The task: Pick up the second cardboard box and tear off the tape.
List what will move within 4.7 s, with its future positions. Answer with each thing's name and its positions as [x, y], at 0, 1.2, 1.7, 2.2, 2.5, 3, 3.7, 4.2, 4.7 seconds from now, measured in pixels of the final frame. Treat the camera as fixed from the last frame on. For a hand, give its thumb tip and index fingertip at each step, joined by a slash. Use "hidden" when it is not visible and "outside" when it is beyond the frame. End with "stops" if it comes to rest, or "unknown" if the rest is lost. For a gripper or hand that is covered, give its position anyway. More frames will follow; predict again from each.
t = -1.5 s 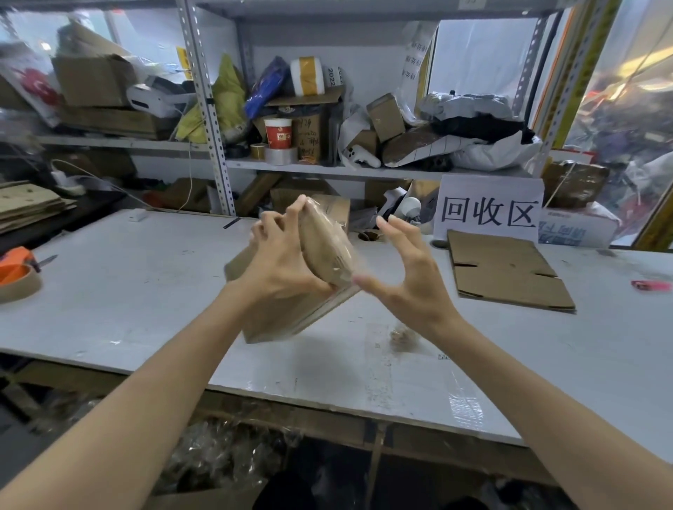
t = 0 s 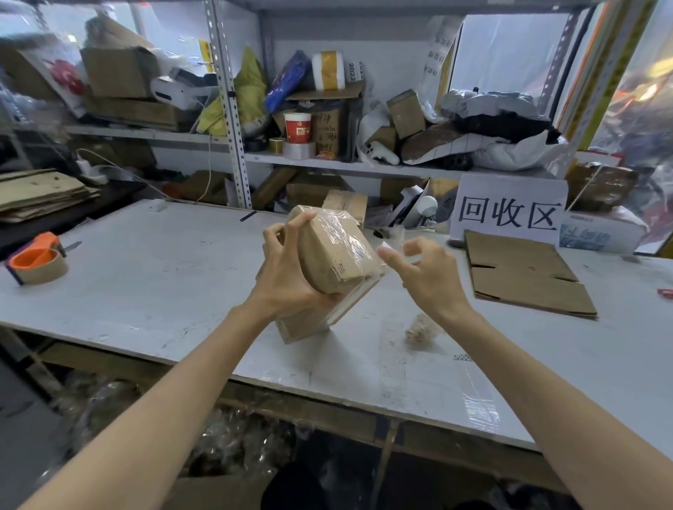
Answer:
small brown cardboard box: [328, 276] [333, 293] [331, 294] [314, 282] [316, 282] [320, 281] [321, 281] [328, 279] [313, 282]
clear tape strip: [368, 250] [384, 262] [385, 261] [371, 262] [357, 274] [365, 278] [367, 282] [368, 277] [346, 265]
left hand: [346, 291]/[314, 212] [350, 274]/[309, 212] [345, 286]/[307, 214] [341, 262]/[277, 203] [341, 270]/[285, 202] [346, 271]/[300, 200] [345, 274]/[304, 198] [361, 273]/[312, 195] [347, 270]/[280, 199]
right hand: [379, 245]/[400, 250] [387, 267]/[392, 263] [386, 249]/[407, 238] [354, 270]/[367, 243] [351, 256]/[360, 254] [355, 279]/[367, 277] [360, 279]/[367, 262] [364, 282]/[375, 281] [342, 265]/[352, 265]

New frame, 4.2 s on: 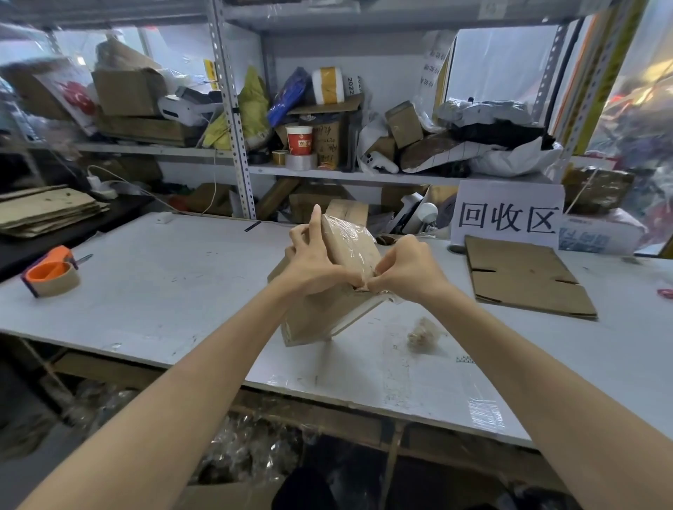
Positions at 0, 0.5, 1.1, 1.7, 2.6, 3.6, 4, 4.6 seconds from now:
small brown cardboard box: [331, 284] [317, 287] [316, 287] [318, 288] [311, 290] [327, 294] [328, 293] [336, 294]
clear tape strip: [370, 282] [348, 270] [344, 265] [350, 263] [361, 269] [359, 273] [358, 264] [363, 264]
left hand: [363, 278]/[315, 204] [349, 276]/[284, 209] [340, 299]/[283, 211] [347, 299]/[293, 210] [336, 279]/[264, 215] [329, 276]/[286, 235] [337, 276]/[286, 237] [343, 273]/[303, 243]
right hand: [366, 286]/[376, 285] [344, 270]/[354, 271] [337, 264]/[355, 265] [352, 260]/[354, 265] [379, 256]/[374, 256] [352, 261]/[371, 249] [348, 267]/[362, 255] [360, 257]/[368, 237]

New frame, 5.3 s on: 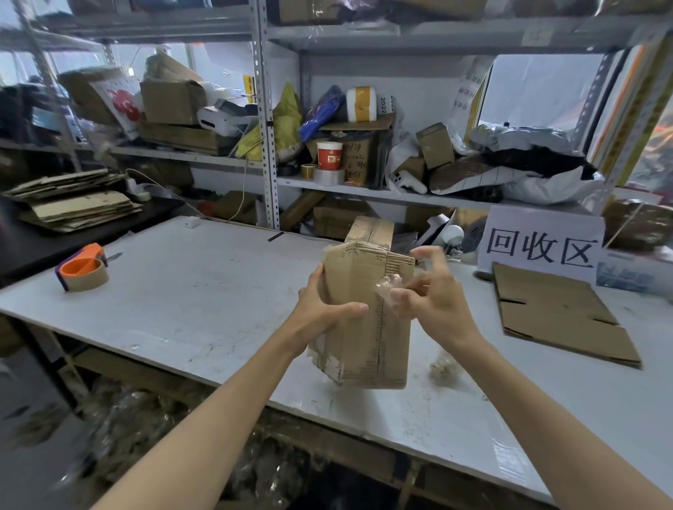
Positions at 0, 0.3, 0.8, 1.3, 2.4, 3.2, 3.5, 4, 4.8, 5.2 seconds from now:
small brown cardboard box: [363, 317] [364, 313] [366, 314] [362, 311] [359, 299] [353, 296] [347, 297] [349, 299] [340, 307] [331, 311]
clear tape strip: [389, 289] [391, 281] [393, 309] [390, 306] [388, 315] [389, 337] [378, 328] [389, 341] [374, 335] [359, 317]
left hand: [371, 304]/[331, 262] [372, 303]/[326, 260] [373, 310]/[336, 262] [367, 309]/[326, 263] [370, 308]/[323, 270] [363, 302]/[315, 274] [356, 301]/[311, 277] [366, 304]/[307, 273] [342, 287]/[301, 289] [349, 294]/[303, 277]
right hand: [393, 287]/[404, 271] [385, 296]/[397, 281] [389, 301]/[395, 314] [381, 323]/[389, 304] [386, 325]/[400, 315] [396, 320]/[404, 320] [379, 341]/[391, 327] [392, 341]/[385, 327] [380, 325]/[393, 326] [368, 318]/[372, 308]

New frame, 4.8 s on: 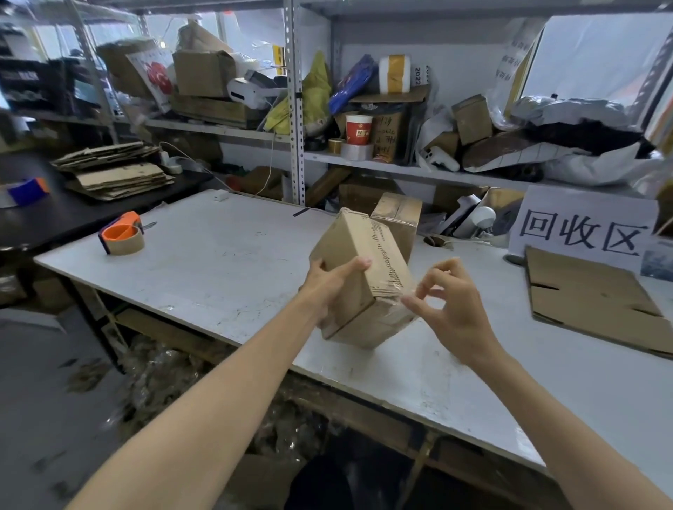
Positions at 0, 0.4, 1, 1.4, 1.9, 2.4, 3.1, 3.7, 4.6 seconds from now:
small brown cardboard box: [364, 280] [355, 283] [373, 297] [373, 300] [376, 297] [375, 294] [392, 263] [389, 282] [414, 288]
clear tape strip: [397, 307] [384, 289] [434, 303] [488, 313] hidden hidden hidden hidden hidden
clear tape strip: hidden hidden hidden hidden hidden hidden hidden [417, 253] [436, 265]
left hand: [368, 259]/[326, 260] [374, 267]/[328, 249] [360, 278]/[352, 260] [358, 277]/[352, 259] [380, 274]/[344, 251] [350, 244]/[349, 257] [390, 234]/[371, 216] [398, 289]/[397, 224] [397, 250]/[390, 253]
right hand: [405, 297]/[418, 299] [392, 290]/[397, 281] [449, 302]/[444, 290] [519, 310]/[508, 308] [492, 346]/[482, 319] [411, 262]/[412, 255] [401, 271]/[428, 224] [441, 261]/[434, 269] [454, 255]/[463, 238]

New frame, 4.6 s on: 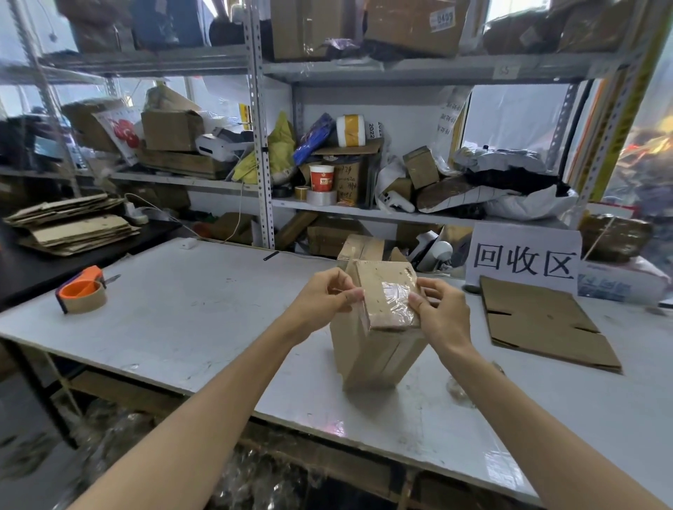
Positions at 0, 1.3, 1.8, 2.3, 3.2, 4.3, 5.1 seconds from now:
small brown cardboard box: [379, 326] [365, 325] [361, 325] [358, 325] [330, 321] stops
clear tape strip: [396, 303] [394, 312] [390, 307] [390, 305] [380, 305] [385, 301] [383, 311]
left hand: [360, 292]/[354, 294] [354, 284]/[344, 266] [349, 280]/[338, 264] [344, 279]/[334, 265] [348, 280]/[340, 255] [371, 285]/[353, 251] [367, 291]/[335, 251]
right hand: [412, 293]/[418, 276] [429, 306]/[425, 313] [412, 312]/[412, 306] [417, 299]/[418, 309] [371, 328]/[378, 298] [382, 303]/[389, 299] [388, 315]/[394, 306]

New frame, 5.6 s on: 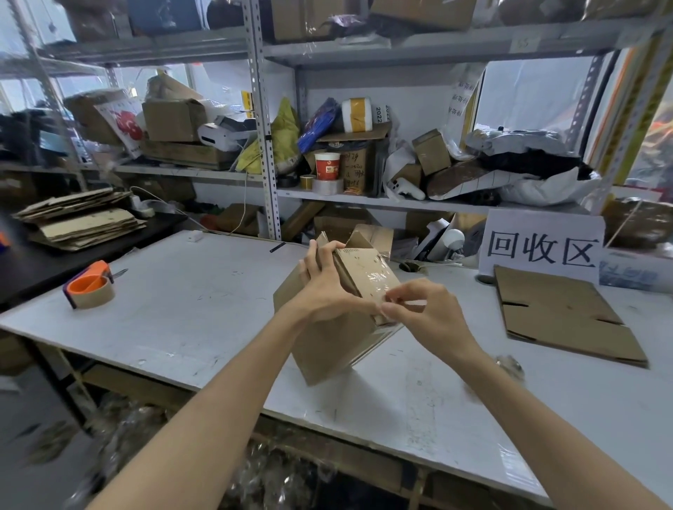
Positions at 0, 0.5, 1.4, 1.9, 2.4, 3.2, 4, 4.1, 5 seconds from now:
small brown cardboard box: [339, 314] [339, 315] [339, 315] [333, 316] [328, 316] [334, 317] [321, 323] [322, 323] [324, 329]
clear tape strip: [383, 303] [378, 303] [387, 295] [394, 297] [387, 297] [390, 307] [368, 290] [366, 290] [383, 320]
left hand: [380, 306]/[344, 245] [367, 304]/[341, 245] [376, 310]/[349, 246] [360, 296]/[321, 246] [369, 304]/[333, 250] [354, 316]/[329, 256] [348, 302]/[306, 261] [348, 319]/[308, 260] [358, 309]/[313, 255]
right hand: [380, 302]/[385, 294] [380, 310]/[380, 294] [386, 287]/[389, 293] [402, 287]/[402, 297] [397, 296]/[387, 296] [393, 293]/[389, 290] [362, 298]/[380, 283] [353, 297]/[372, 278] [368, 323]/[383, 309]

